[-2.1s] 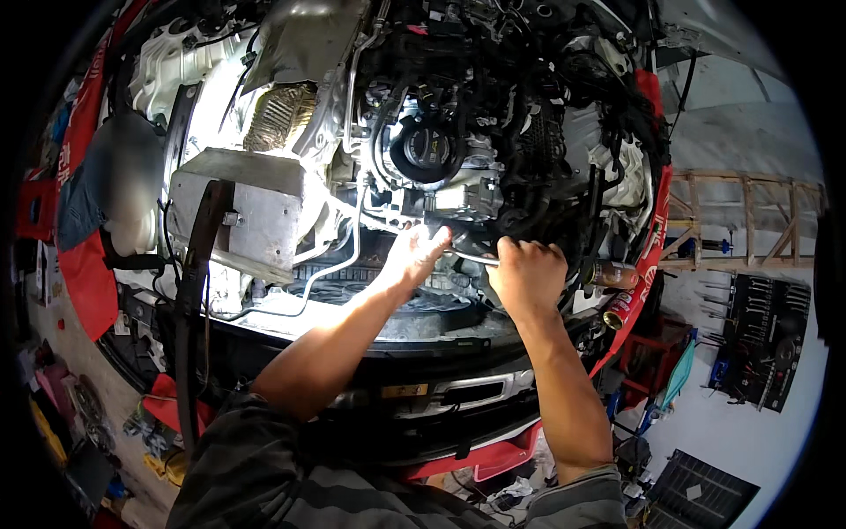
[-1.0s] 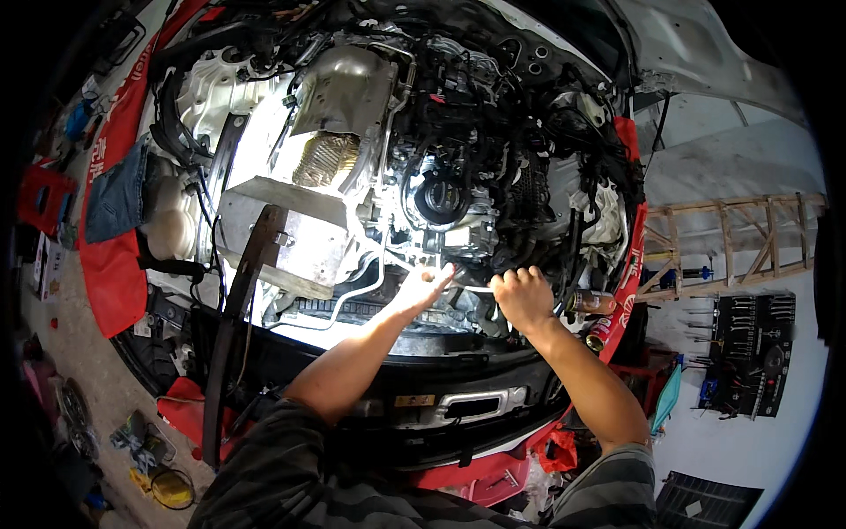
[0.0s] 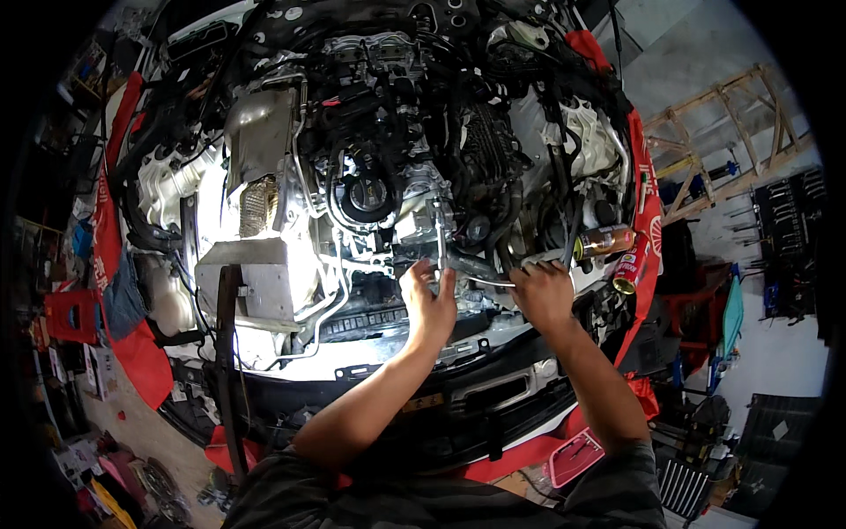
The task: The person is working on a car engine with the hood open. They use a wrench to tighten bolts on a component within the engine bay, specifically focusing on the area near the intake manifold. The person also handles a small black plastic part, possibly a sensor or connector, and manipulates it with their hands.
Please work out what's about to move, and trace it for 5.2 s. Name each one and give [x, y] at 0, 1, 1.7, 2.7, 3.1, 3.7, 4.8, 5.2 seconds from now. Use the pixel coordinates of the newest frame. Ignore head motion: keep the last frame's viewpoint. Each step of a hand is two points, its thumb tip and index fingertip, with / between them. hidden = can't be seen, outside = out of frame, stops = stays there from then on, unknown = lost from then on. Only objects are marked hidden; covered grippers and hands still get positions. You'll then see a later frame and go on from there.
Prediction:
long chrome ratchet wrench with socket extension: [497, 283] [504, 275] [493, 266] [425, 258] [442, 237] [426, 235] [438, 248] [382, 256]
left hand: [449, 272]/[428, 263] [443, 241]/[455, 245] [449, 229]/[458, 239] [412, 225]/[438, 221] [417, 227]/[437, 217] [404, 228]/[435, 216] [404, 233]/[417, 223] [394, 229]/[410, 224]
right hand: [516, 289]/[519, 281] [495, 251]/[479, 254] [477, 253]/[459, 250] [437, 247]/[441, 244] [432, 243]/[432, 238] [421, 242]/[422, 237] [430, 241]/[434, 230] [425, 244]/[429, 230]

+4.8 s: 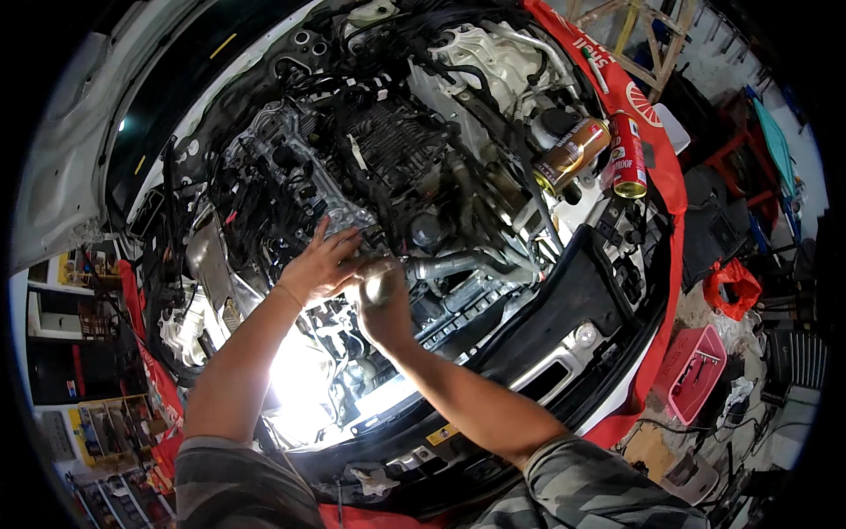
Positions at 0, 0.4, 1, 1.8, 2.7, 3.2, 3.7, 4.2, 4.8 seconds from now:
long chrome ratchet wrench with socket extension: [378, 282] [319, 323] [437, 260] [429, 258] [439, 261] [434, 268] [436, 265] [441, 265] [438, 258]
right hand: [368, 279]/[363, 269] [358, 288]/[349, 275] [377, 268]/[381, 255] [369, 267]/[370, 258] [390, 263]/[391, 253] [389, 266]/[390, 259] [381, 269]/[379, 264] [390, 264]/[392, 253] [389, 266]/[385, 257]

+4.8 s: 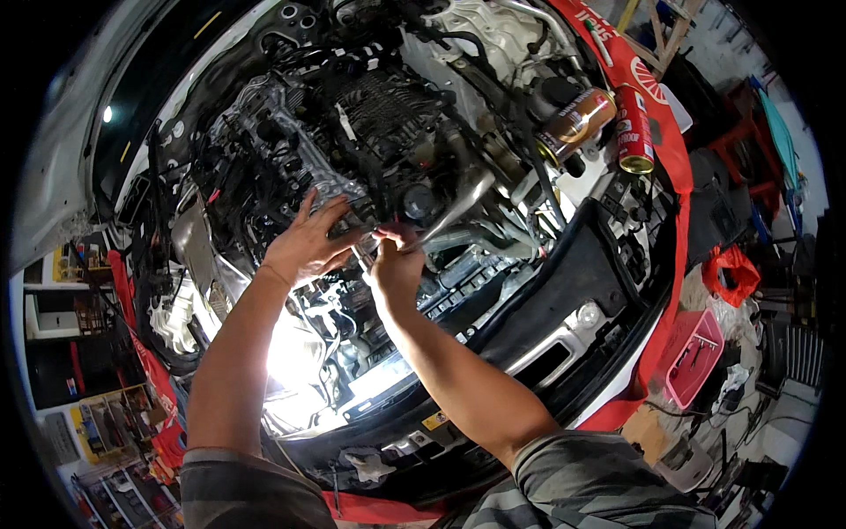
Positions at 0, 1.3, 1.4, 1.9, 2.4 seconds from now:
long chrome ratchet wrench with socket extension: [431, 233] [370, 275] [367, 277] [396, 272] [374, 265]
right hand: [379, 243]/[375, 233] [385, 255]/[368, 262] [385, 257]/[364, 267] [379, 275]/[413, 253] [369, 276]/[372, 261]

